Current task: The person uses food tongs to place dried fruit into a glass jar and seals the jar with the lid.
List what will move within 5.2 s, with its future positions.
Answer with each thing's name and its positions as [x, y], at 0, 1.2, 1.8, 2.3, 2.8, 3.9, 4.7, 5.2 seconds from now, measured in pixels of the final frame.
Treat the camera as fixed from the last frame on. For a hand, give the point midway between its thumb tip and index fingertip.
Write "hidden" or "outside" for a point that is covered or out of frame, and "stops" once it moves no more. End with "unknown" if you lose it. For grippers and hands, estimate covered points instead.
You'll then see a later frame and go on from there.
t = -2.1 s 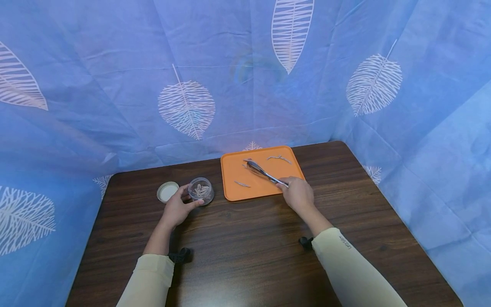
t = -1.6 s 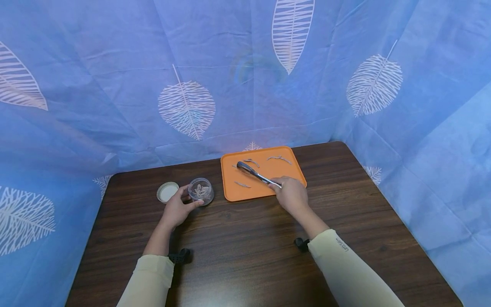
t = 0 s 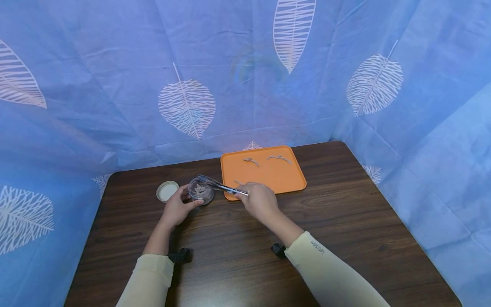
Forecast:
metal food tongs: [222, 187] [241, 177] [253, 181] [259, 186] [262, 190] [263, 190] [263, 186] [255, 185]
right hand: [240, 193] [258, 184] [269, 188] [276, 193] [278, 197] [279, 198] [279, 195] [272, 193]

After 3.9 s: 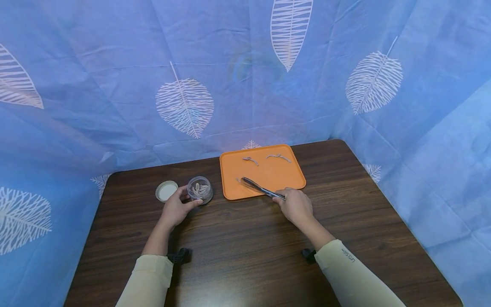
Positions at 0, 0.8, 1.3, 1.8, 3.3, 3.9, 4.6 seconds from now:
metal food tongs: [262, 189] [262, 186] [254, 184] [242, 185] [228, 190] [240, 182] [267, 174]
dried fruit strip: [242, 182] [240, 177] [232, 176] [217, 178] hidden hidden hidden
right hand: [279, 197] [278, 194] [271, 193] [259, 194] [243, 196] [255, 190] [282, 181]

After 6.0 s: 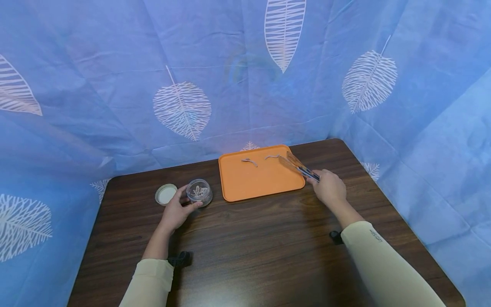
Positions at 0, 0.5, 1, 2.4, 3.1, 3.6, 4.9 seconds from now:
metal food tongs: [301, 168] [302, 167] [303, 167] [298, 165] [280, 168] [264, 171] [232, 183]
dried fruit strip: [283, 159] [283, 159] [284, 157] [279, 155] [256, 156] [240, 161] [205, 179]
right hand: [315, 175] [317, 175] [319, 175] [315, 175] [296, 177] [281, 179] [249, 190]

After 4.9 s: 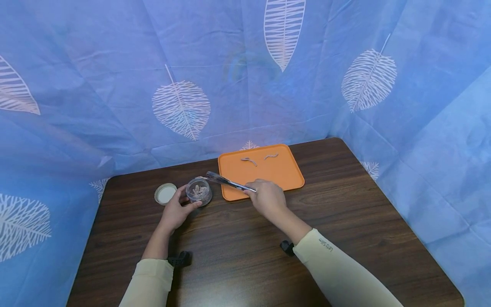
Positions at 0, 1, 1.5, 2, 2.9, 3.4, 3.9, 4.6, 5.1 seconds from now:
metal food tongs: [232, 182] [229, 185] [235, 182] [246, 177] [260, 170] [266, 169] stops
right hand: [248, 190] [244, 192] [252, 188] [261, 185] [276, 178] [280, 177] stops

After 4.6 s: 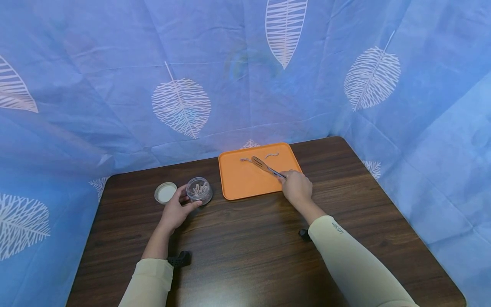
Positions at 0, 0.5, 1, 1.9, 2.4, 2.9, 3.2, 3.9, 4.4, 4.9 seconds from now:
metal food tongs: [269, 169] [270, 168] [269, 167] [251, 171] [236, 180] [228, 183] [225, 186] [232, 181] [244, 174] [262, 167]
dried fruit strip with a thick end: [249, 160] [249, 160] [248, 160] [222, 164] [206, 175] [199, 182] hidden hidden hidden hidden
right hand: [284, 176] [285, 176] [284, 175] [267, 179] [253, 186] [245, 190] [242, 193] [248, 188] [259, 181] [276, 176]

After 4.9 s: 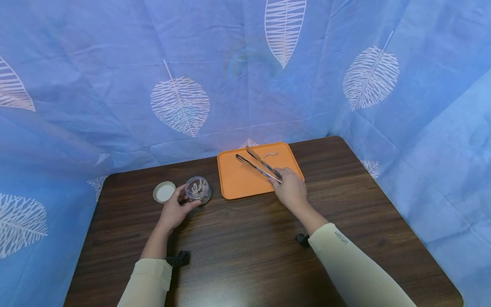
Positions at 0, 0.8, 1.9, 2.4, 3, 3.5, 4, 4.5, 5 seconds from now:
metal food tongs: [261, 166] [283, 161] [287, 163] [287, 163] [286, 163] [282, 164] [269, 167] [252, 169] [236, 181]
wavy dried fruit strip: [271, 154] [271, 154] [268, 155] [269, 153] [268, 151] [263, 152] [248, 154] [227, 158] [207, 171]
right hand: [275, 175] [297, 170] [303, 170] [302, 170] [302, 172] [297, 173] [284, 174] [268, 180] [254, 188]

